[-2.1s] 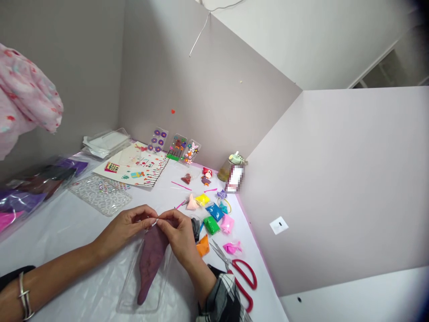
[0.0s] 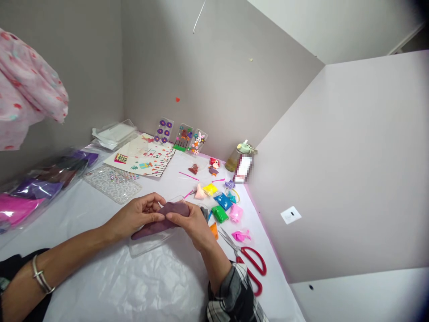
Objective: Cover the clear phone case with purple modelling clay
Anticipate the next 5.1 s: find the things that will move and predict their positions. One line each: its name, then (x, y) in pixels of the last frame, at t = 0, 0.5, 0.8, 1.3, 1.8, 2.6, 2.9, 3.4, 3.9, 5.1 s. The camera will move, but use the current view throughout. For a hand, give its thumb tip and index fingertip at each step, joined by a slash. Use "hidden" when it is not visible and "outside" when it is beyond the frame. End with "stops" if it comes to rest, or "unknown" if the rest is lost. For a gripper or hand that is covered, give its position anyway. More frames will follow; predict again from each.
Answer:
clear phone case with purple clay: (158, 226) (157, 225) (154, 227) (148, 236) (144, 240) (146, 235) (146, 235) (142, 240) (142, 241) (145, 234)
left hand: (167, 215)/(165, 207) (166, 211)/(166, 208) (164, 207)/(165, 207) (167, 212)/(167, 212) (167, 214)/(163, 217) (164, 207)/(162, 197) (163, 209)/(164, 206) (163, 209)/(162, 211) (160, 208)/(162, 211) (163, 203)/(163, 204)
right hand: (167, 214)/(170, 212) (165, 215)/(168, 212) (161, 218)/(167, 216) (156, 224)/(164, 221) (156, 222)/(166, 222) (167, 213)/(168, 209) (163, 214)/(166, 210) (160, 215)/(164, 212) (161, 215)/(164, 212) (165, 210)/(167, 208)

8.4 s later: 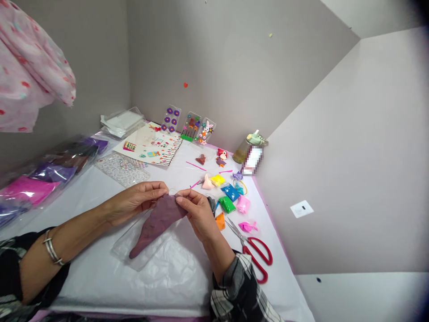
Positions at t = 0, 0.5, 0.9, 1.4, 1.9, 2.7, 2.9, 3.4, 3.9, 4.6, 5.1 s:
clear phone case with purple clay: (154, 226) (155, 227) (156, 227) (155, 233) (159, 230) (157, 229) (156, 231) (156, 230) (156, 229) (154, 221) (158, 217)
left hand: (170, 191)/(164, 199) (169, 188)/(164, 200) (170, 195)/(165, 200) (167, 198)/(163, 203) (166, 203)/(163, 202) (169, 201)/(161, 205) (168, 201)/(161, 206) (170, 200)/(164, 203) (171, 201)/(167, 204) (168, 193)/(171, 191) (170, 193)/(170, 194)

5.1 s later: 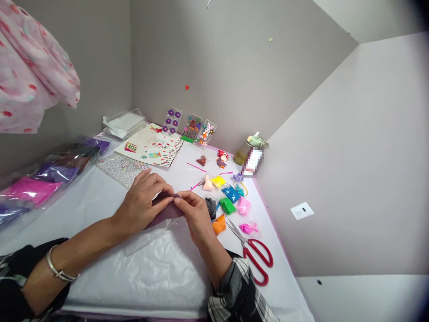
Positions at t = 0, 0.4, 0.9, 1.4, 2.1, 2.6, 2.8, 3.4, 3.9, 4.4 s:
clear phone case with purple clay: (159, 218) (159, 220) (157, 220) (156, 223) (154, 219) (154, 222) (154, 222) (151, 225) (153, 234) (156, 231)

